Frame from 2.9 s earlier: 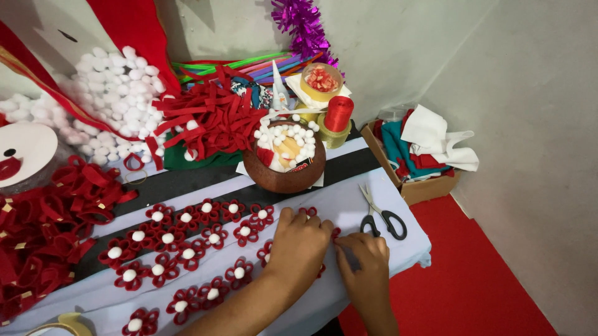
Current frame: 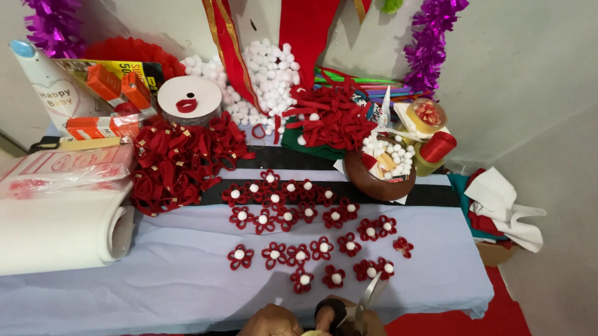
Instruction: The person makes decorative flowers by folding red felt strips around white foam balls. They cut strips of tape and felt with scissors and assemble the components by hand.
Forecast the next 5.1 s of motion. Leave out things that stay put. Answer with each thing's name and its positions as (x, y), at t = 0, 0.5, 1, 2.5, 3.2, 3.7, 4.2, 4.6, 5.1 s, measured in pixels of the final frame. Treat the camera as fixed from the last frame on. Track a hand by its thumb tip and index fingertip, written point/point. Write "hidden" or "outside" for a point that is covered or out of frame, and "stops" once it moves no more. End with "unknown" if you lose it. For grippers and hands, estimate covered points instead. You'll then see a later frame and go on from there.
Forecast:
black-handled scissors: hidden (353, 291) hidden outside (378, 323) (384, 326) (383, 324) (384, 322) (376, 322)
roll of yellowish tape: (315, 333) (288, 326) (290, 335) outside outside outside outside outside outside
left hand: outside outside/(304, 297) outside/(313, 301) outside/(320, 313) outside/(326, 318) outside/(325, 321) outside/(330, 329) outside outside/(286, 289)

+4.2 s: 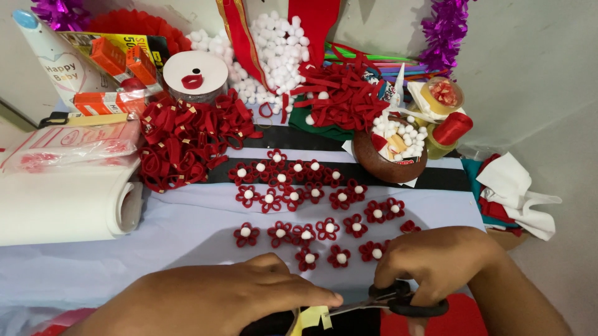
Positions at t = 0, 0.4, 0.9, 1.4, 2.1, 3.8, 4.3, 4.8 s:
black-handled scissors: (391, 301) (391, 298) (383, 298) (331, 294) (335, 298) hidden hidden (462, 256)
roll of yellowish tape: (283, 326) (283, 335) (245, 313) (184, 238) (174, 258) stops
red felt strip: hidden hidden hidden hidden hidden hidden (343, 98) (331, 240)
small piece of yellowish tape: (326, 320) (328, 325) (323, 311) (316, 264) (296, 262) hidden hidden (285, 258)
left hand: outside/(338, 301) outside/(339, 309) (251, 329)/(293, 262) (212, 251)/(198, 201) (289, 262)/(289, 264) unknown
right hand: (416, 316)/(405, 306) (408, 326)/(416, 296) (401, 320)/(411, 291) (325, 303)/(315, 310) (330, 287)/(330, 294) (320, 128)/(323, 120) (341, 97)/(339, 100) (332, 236)/(344, 240)

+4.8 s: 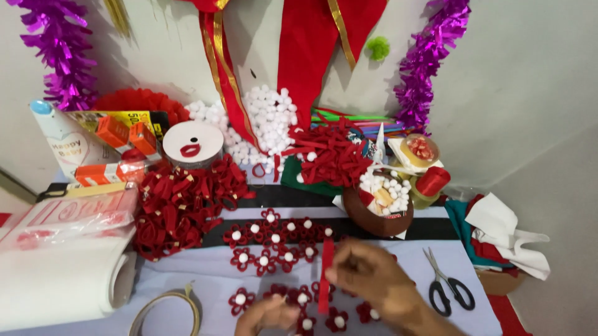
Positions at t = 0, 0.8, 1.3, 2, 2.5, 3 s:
black-handled scissors: (444, 283) (439, 273) (472, 294) (372, 333) stops
red felt strip: (325, 275) (312, 293) (313, 291) (329, 310) stops
small piece of yellowish tape: (283, 299) (287, 269) (288, 270) (313, 287) stops
left hand: (276, 324)/(280, 299) (310, 312)/(286, 271) (309, 316)/(286, 270) (319, 333)/(309, 285) outside/(312, 288) outside/(312, 286)
right hand: (326, 271)/(338, 274) (437, 285)/(447, 278) (476, 291)/(467, 278) outside/(379, 331) outside/(382, 335) outside/(381, 335)

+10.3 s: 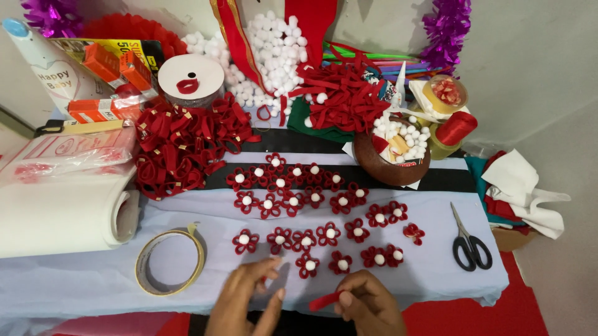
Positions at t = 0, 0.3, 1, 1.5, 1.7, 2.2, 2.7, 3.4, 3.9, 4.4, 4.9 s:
red felt strip: (325, 301) (319, 311) (325, 317) (323, 311) (323, 311) (324, 313) (317, 309) (317, 305) (321, 313) (325, 315) (327, 314)
short red felt offcut: (282, 279) (272, 272) stops
small piece of yellowish tape: (283, 260) (311, 292) (322, 299) (319, 282) (320, 282) (325, 291) (328, 301) (333, 317) (332, 312) hidden hidden
left hand: (280, 293)/(280, 260) (311, 311)/(310, 289) (322, 317)/(321, 297) (315, 312)/(315, 281) (316, 312)/(316, 281) (318, 313)/(321, 290) (311, 308)/(313, 274) (315, 308)/(315, 300) (324, 314)/(320, 311) (327, 316)/(323, 317) (327, 311)/(321, 320)
right hand: (342, 293)/(342, 296) (328, 294)/(327, 299) (320, 305)/(323, 307) (331, 308)/(325, 306) (320, 319)/(325, 310) (336, 304)/(335, 286) (328, 315)/(349, 289) (337, 317)/(337, 312) (330, 309)/(335, 307) (333, 309)/(343, 313) (335, 311)/(331, 303)

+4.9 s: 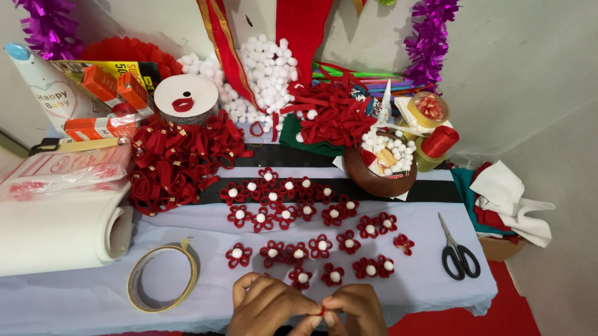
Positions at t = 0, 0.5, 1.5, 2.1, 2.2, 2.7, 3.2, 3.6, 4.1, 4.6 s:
red felt strip: (320, 311) (319, 312) (363, 291) (417, 295) (416, 290) (411, 273) (408, 260) (406, 249) stops
left hand: (319, 306)/(315, 315) (311, 301)/(314, 302) (338, 303)/(342, 297) (395, 292)/(392, 292) (402, 284)/(396, 283) (401, 270)/(395, 270) (392, 264)/(384, 257) (400, 271)/(388, 244) (274, 275)/(277, 264) (218, 291)/(218, 281)
right hand: (328, 310)/(325, 303) (324, 315)/(329, 313) (363, 299)/(363, 294) (396, 303)/(399, 299) (415, 297)/(415, 290) (417, 284)/(417, 278) (403, 278)/(403, 267) (425, 280)/(421, 273) (467, 278)/(471, 271) (459, 253)/(471, 252)

